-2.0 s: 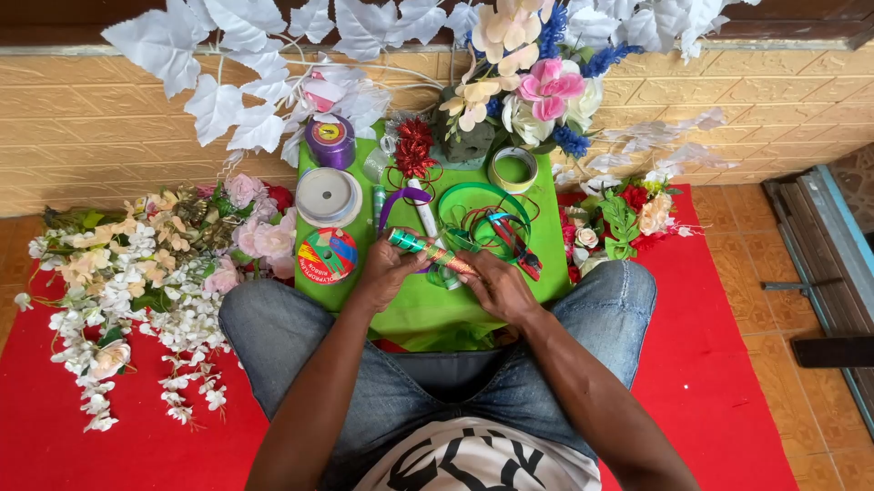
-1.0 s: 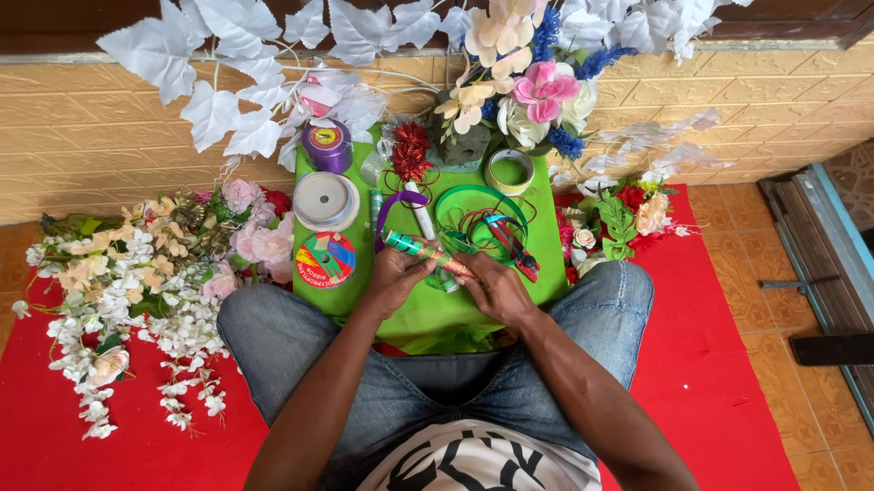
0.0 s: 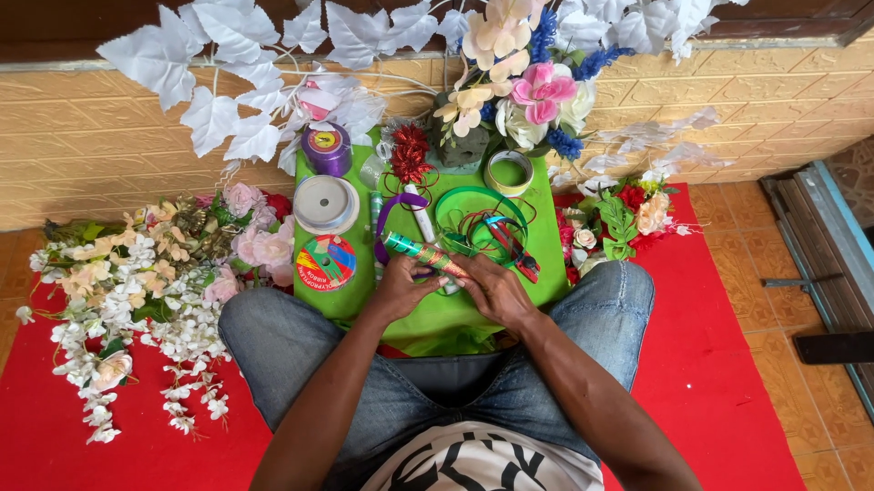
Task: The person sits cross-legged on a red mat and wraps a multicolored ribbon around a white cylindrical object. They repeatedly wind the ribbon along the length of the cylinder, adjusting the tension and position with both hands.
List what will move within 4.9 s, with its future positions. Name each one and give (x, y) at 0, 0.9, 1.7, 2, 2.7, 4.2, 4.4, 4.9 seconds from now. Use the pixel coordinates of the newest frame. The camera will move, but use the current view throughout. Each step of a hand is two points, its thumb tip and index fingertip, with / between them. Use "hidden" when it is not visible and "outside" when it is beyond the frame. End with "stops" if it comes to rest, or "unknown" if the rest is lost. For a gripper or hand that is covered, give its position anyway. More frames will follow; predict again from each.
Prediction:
thin green metallic ribbon: (459, 244) (459, 244) (458, 246) (448, 273) stops
left hand: (449, 281)/(443, 255) (446, 283)/(439, 279) (434, 269)/(434, 279) (433, 262)/(433, 267) (437, 259)/(436, 261) (438, 267)/(437, 266) (438, 266)/(432, 257) (426, 255)/(428, 262)

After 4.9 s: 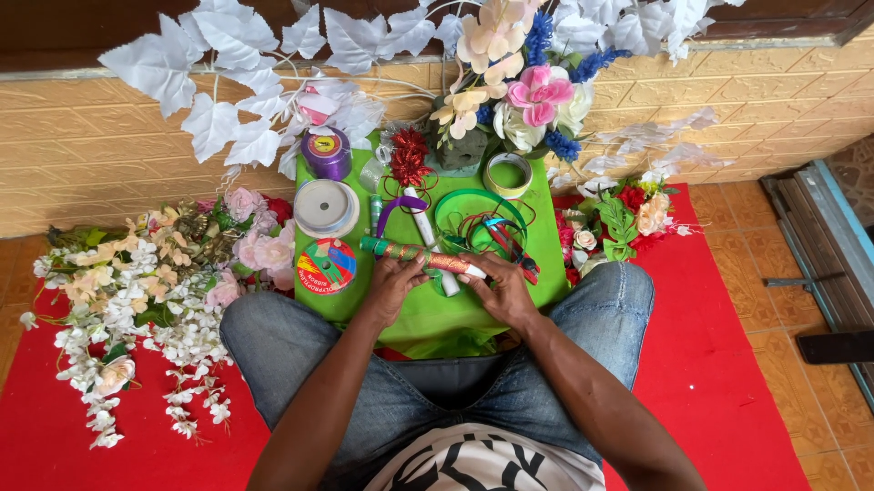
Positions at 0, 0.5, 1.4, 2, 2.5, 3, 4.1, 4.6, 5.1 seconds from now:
ribbon-wrapped white tube: (423, 258) (419, 256) (416, 259) (415, 259) (420, 267) (421, 264) (365, 232) (379, 238) (417, 257)
thin green metallic ribbon: (445, 273) (455, 250) (459, 248) (460, 248) (466, 252) (467, 250) (458, 245) (473, 244) (465, 255)
left hand: (425, 257)/(427, 264) (426, 256)/(425, 252) (429, 260)/(423, 251) (430, 262)/(421, 252) (434, 274)/(428, 258) (437, 280)/(433, 254) (370, 238)/(366, 232) (389, 240)/(382, 230) (434, 269)/(429, 251)
right hand: (462, 276)/(457, 254) (459, 278)/(455, 254) (457, 283)/(453, 266) (457, 279)/(451, 263) (453, 296)/(437, 265) (453, 293)/(435, 263) (508, 243)/(493, 233) (505, 247)/(492, 239) (465, 273)/(454, 255)

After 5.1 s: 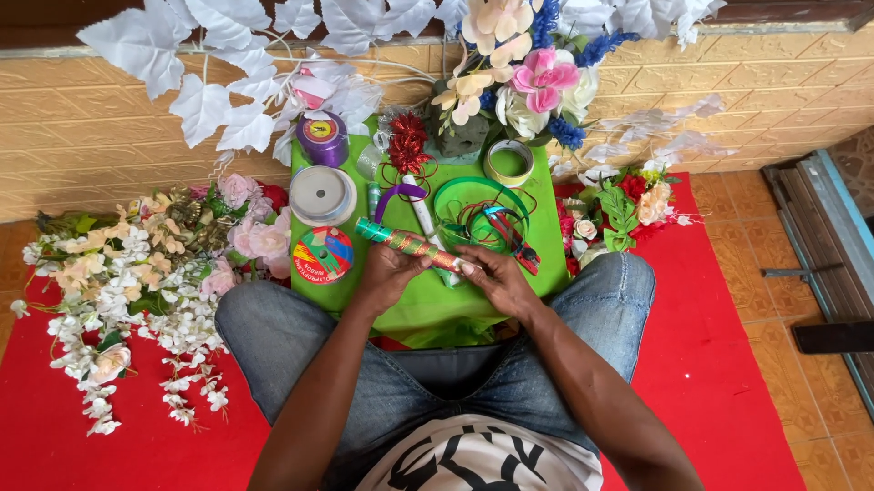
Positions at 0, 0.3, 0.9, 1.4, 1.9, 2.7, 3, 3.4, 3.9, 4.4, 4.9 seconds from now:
ribbon-wrapped white tube: (415, 247) (419, 250) (425, 246) (425, 248) (426, 257) (424, 248) (431, 256) (424, 255) stops
left hand: (433, 259)/(427, 241) (434, 261)/(429, 240) (412, 239)/(417, 230) (411, 239)/(415, 234) (425, 252)/(427, 247) (426, 247)/(420, 243) (423, 248)/(424, 242) (413, 242)/(420, 228) (415, 242)/(418, 230) (405, 236)/(407, 227) (401, 233)/(406, 220)
right hand: (465, 264)/(454, 245) (462, 270)/(449, 262) (467, 265)/(456, 254) (461, 266)/(453, 252) (455, 278)/(444, 252) (444, 282)/(442, 248) (450, 282)/(445, 249) stops

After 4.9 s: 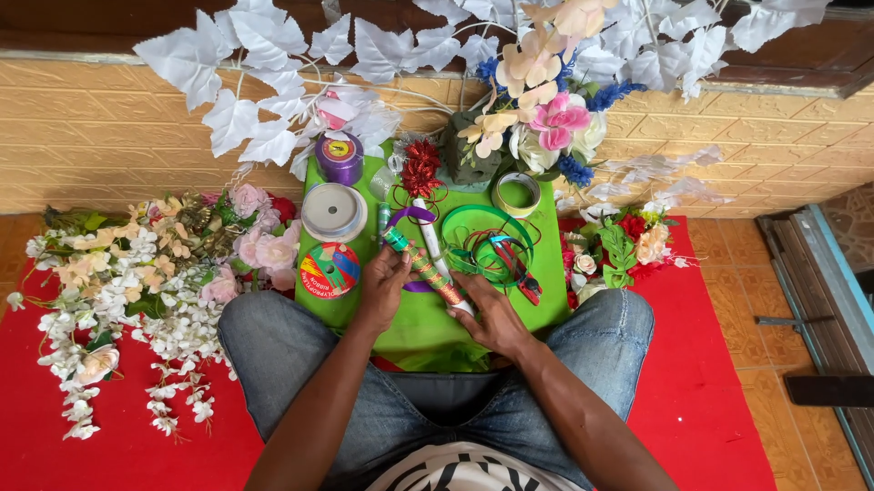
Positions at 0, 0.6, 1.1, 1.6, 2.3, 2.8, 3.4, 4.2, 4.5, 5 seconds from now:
left hand: (410, 254)/(415, 243) (406, 252)/(413, 241) (405, 253)/(412, 245) (410, 255)/(414, 246) (408, 254)/(411, 246) (410, 255)/(411, 245) (409, 255)/(409, 245) (416, 260)/(412, 246) (415, 258)/(411, 249) (409, 256)/(410, 262)
right hand: (454, 312)/(451, 273) (454, 313)/(451, 274) (455, 310)/(453, 275) (460, 303)/(456, 274) (464, 296)/(459, 271) (463, 296)/(460, 265) (461, 300)/(460, 270) (464, 295)/(463, 270) stops

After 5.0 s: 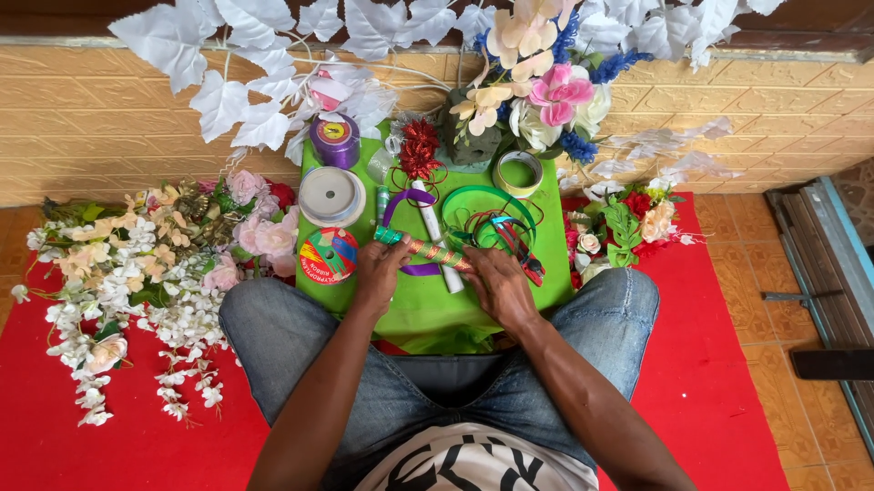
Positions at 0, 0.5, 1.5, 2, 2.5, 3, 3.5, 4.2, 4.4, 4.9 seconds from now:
ribbon-wrapped white tube: (426, 251) (426, 254) (449, 268) (449, 269) (449, 271) (444, 267) (446, 262) (446, 269) (447, 270) (455, 288)
left hand: (409, 239)/(411, 245) (409, 237)/(410, 249) (442, 264)/(443, 244) (445, 268)/(441, 248) (440, 263)/(435, 263) (432, 252)/(425, 257) (428, 252)/(427, 260) (437, 257)/(432, 234) (436, 258)/(431, 233) (443, 266)/(434, 250)
right hand: (467, 272)/(464, 250) (462, 277)/(464, 248) (461, 286)/(451, 256) (458, 285)/(453, 247) (459, 286)/(448, 255) (453, 290)/(448, 254) (460, 280)/(451, 255) (461, 286)/(449, 262) (461, 286)/(449, 264) (456, 288)/(448, 274)

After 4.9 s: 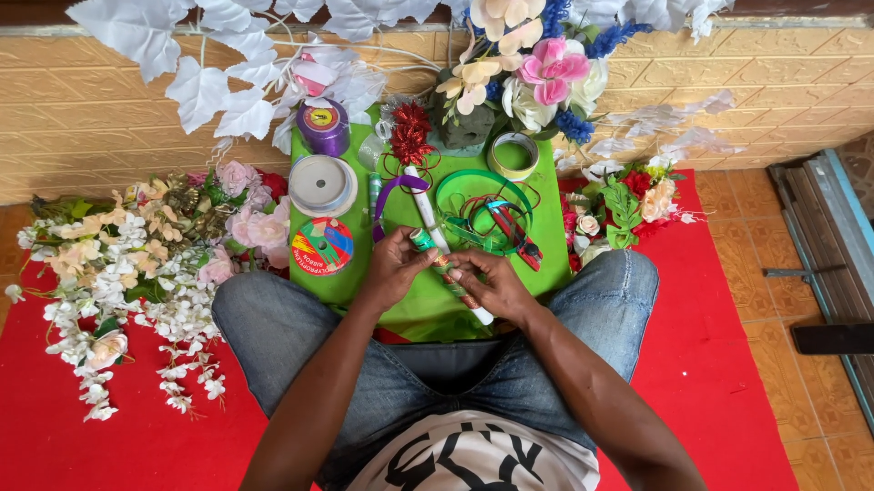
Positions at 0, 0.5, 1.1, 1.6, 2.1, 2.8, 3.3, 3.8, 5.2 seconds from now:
ribbon-wrapped white tube: (451, 276) (449, 278) (453, 280) (457, 282) (445, 261) (442, 253) (440, 252) stops
left hand: (438, 254)/(428, 238) (443, 256)/(431, 241) (442, 260)/(434, 243) (445, 260)/(439, 241) (436, 254)/(427, 237) (441, 259)/(425, 226) (440, 258)/(420, 227) (444, 252)/(422, 229) (422, 242)/(413, 218)
right hand: (451, 276)/(443, 262) (452, 275)/(453, 272) (456, 270)/(459, 272) (459, 267)/(458, 267) (455, 264)/(451, 259) (454, 274)/(448, 248) stops

